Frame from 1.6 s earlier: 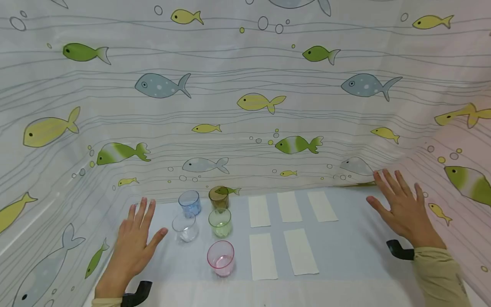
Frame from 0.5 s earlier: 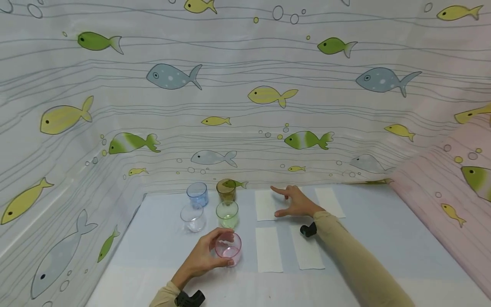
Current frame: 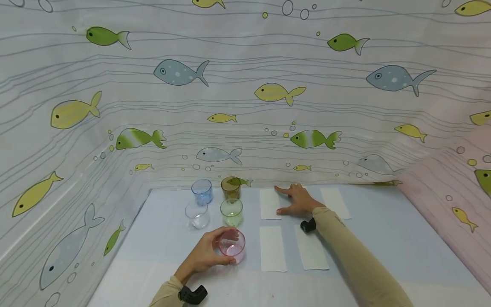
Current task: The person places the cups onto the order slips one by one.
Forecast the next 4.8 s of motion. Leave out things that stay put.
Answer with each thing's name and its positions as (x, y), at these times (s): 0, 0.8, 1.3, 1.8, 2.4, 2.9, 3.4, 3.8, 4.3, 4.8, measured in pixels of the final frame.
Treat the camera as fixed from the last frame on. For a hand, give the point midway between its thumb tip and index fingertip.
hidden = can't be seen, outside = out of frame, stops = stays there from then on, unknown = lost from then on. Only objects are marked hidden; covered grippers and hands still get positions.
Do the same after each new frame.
pink glass cup: (232, 246) (232, 246) (232, 241) (227, 203) (245, 178) (259, 187) (266, 192) (269, 194) stops
left hand: (232, 247) (231, 248) (232, 243) (228, 204) (247, 178) (259, 186) (265, 192) (267, 193) stops

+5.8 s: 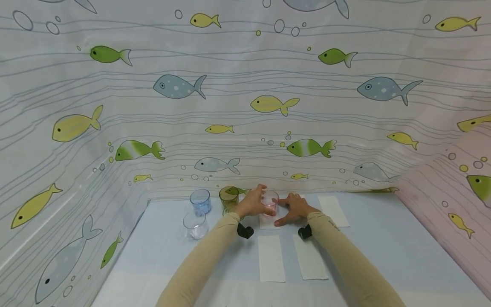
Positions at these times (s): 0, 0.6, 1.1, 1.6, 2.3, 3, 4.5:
left hand: (267, 201) (260, 195) (237, 200) (227, 215) (228, 220) stops
right hand: (272, 215) (271, 215) (271, 215) (271, 215) (271, 214) (281, 205) (302, 213)

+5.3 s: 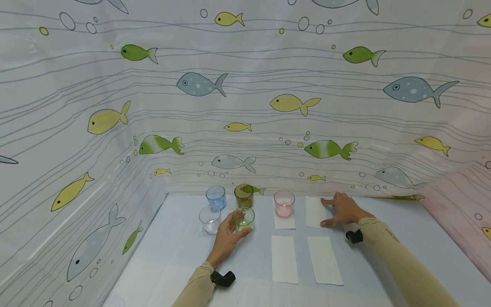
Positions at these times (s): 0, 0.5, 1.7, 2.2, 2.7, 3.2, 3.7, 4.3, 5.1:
light green glass cup: (244, 221) (244, 221) (245, 221) (251, 215) (267, 200) (292, 190) (310, 188) (318, 194) (321, 202)
left hand: (242, 220) (242, 220) (244, 222) (250, 215) (267, 203) (291, 191) (308, 189) (316, 193) (318, 201)

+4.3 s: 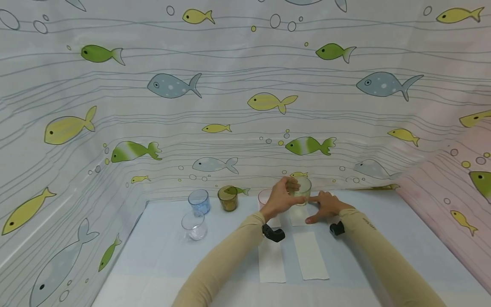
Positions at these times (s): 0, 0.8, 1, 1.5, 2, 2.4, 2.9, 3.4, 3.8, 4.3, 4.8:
left hand: (298, 190) (301, 198) (299, 199) (298, 201) (297, 201) (296, 200) (297, 190) (288, 191) (240, 196) (189, 209) (187, 221)

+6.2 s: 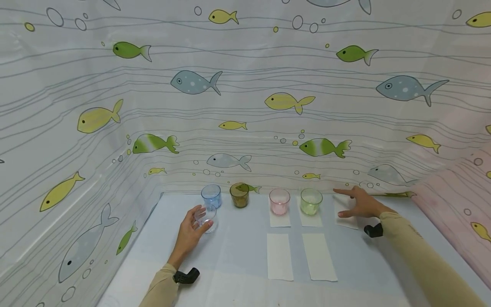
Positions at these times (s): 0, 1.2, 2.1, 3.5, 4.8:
clear colorless glass cup: (206, 220) (206, 220) (210, 220) (260, 186) (329, 192)
left hand: (201, 215) (202, 215) (207, 215) (258, 186) (328, 188)
right hand: (333, 205) (351, 216) stops

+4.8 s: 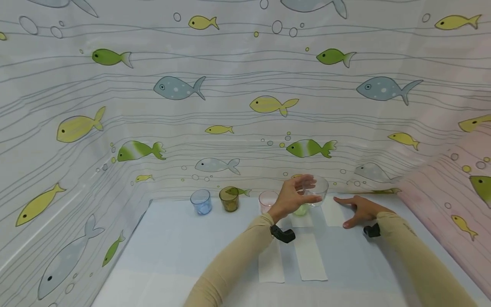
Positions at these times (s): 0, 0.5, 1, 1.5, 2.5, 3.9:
clear colorless glass cup: (315, 192) (330, 196) (338, 205) (338, 207) (335, 203) (335, 203)
left hand: (314, 188) (329, 193) (338, 200) (338, 201) (332, 197) (281, 196)

